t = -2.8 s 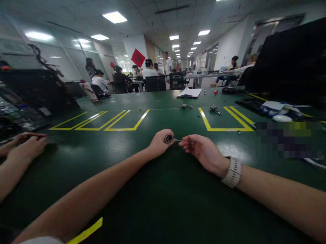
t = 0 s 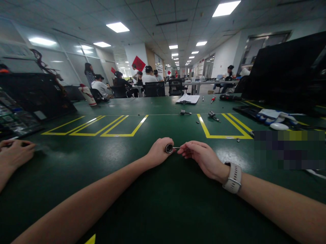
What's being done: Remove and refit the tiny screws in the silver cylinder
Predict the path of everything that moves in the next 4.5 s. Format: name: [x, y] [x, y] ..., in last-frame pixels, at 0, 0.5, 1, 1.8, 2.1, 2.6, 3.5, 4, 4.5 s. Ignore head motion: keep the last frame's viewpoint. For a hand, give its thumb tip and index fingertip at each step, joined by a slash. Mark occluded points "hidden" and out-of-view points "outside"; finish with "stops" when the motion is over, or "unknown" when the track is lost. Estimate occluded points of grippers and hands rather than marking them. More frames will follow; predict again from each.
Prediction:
small purple-handled screwdriver: [184, 148] [184, 148] [185, 148] [185, 148] [187, 149] [188, 149] [193, 149] [196, 148] [196, 148]
left hand: [175, 150]/[171, 151] [174, 149]/[171, 151] [172, 149]/[171, 151] [170, 148]/[170, 151] [174, 150]/[172, 151] [175, 150]/[171, 151] [175, 150]/[171, 150] [176, 150]/[172, 150] [179, 156]/[181, 155]
right hand: [186, 143]/[180, 149] [185, 142]/[180, 149] [183, 144]/[180, 151] [184, 142]/[180, 149] [186, 142]/[182, 149] [188, 143]/[184, 149] [194, 140]/[194, 149] [191, 140]/[188, 143] [191, 139]/[189, 137]

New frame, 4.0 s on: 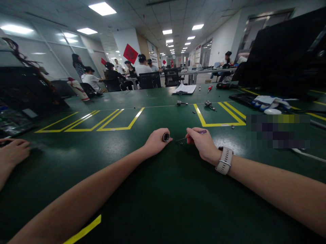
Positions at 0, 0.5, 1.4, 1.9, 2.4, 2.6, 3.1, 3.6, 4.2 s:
small purple-handled screwdriver: [191, 136] [191, 136] [185, 138] stops
left hand: [172, 139]/[168, 139] [175, 145]/[177, 143] [170, 136]/[165, 137] [172, 138]/[168, 139] stops
right hand: [186, 129]/[183, 132] [186, 128]/[184, 126] [178, 137]/[177, 137] [176, 140]/[173, 140] [177, 139]/[176, 143] [178, 138]/[177, 142] [179, 134]/[178, 138] [180, 134]/[179, 137] [177, 136]/[178, 140]

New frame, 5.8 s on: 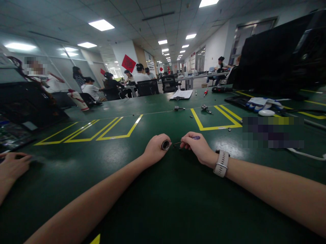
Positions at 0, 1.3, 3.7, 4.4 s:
silver metal cylinder: [165, 145] [162, 140] [170, 139] [168, 140]
left hand: [169, 144]/[169, 145] [173, 141]/[165, 140] [172, 143]/[169, 135] [171, 143]/[169, 135]

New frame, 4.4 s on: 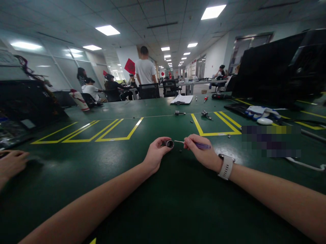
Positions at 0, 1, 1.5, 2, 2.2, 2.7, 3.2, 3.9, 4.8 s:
small purple-handled screwdriver: [192, 144] [186, 157] [199, 139] [198, 138] [196, 138] [196, 142] [187, 153] [185, 155] [184, 159]
right hand: [185, 140]/[186, 148] [176, 157]/[178, 161] [190, 132]/[190, 129] [188, 133]/[188, 130] [187, 133]/[187, 130] [186, 137]/[188, 145] [179, 152]/[177, 155] [178, 154]/[175, 156] [177, 158]/[174, 159]

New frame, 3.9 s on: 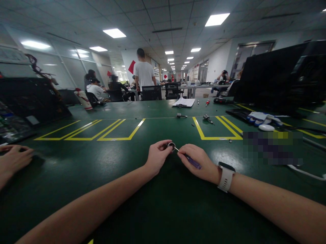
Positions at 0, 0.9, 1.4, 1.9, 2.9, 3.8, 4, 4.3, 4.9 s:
silver metal cylinder: [171, 147] [171, 149] [169, 146] [171, 145] [171, 145] [171, 148] [171, 149] [171, 146] [164, 145]
small purple-handled screwdriver: [187, 157] [186, 161] [196, 147] [196, 145] [192, 151] [189, 154] [188, 155] [192, 150] [191, 148]
left hand: [173, 147]/[173, 141] [174, 148]/[174, 142] [173, 149]/[171, 140] [174, 149]/[171, 140] [173, 148]/[172, 140] [172, 147]/[174, 143] [172, 147]/[174, 143] [172, 149]/[173, 141] [169, 148]/[165, 142]
right hand: [180, 157]/[178, 158] [179, 160]/[176, 161] [187, 142]/[187, 150] [184, 143]/[184, 140] [184, 149]/[181, 153] [181, 154]/[176, 155] [181, 155]/[176, 156] [185, 148]/[182, 152] [184, 148]/[185, 149]

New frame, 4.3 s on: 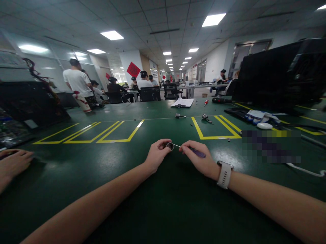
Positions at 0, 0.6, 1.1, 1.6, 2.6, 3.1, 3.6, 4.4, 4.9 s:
silver metal cylinder: [170, 146] [162, 145] [163, 149] [166, 153] [165, 152] stops
small purple-handled screwdriver: [190, 150] [189, 148] [183, 153] stops
left hand: [171, 149]/[172, 141] [168, 149]/[164, 143] [169, 150]/[166, 151] [169, 153]/[168, 155] [169, 151]/[167, 154] stops
right hand: [183, 148]/[180, 152] [182, 148]/[183, 149] [178, 155]/[173, 155] [181, 150]/[176, 155] [181, 151]/[177, 154] [182, 148]/[177, 153] [179, 155]/[175, 158] stops

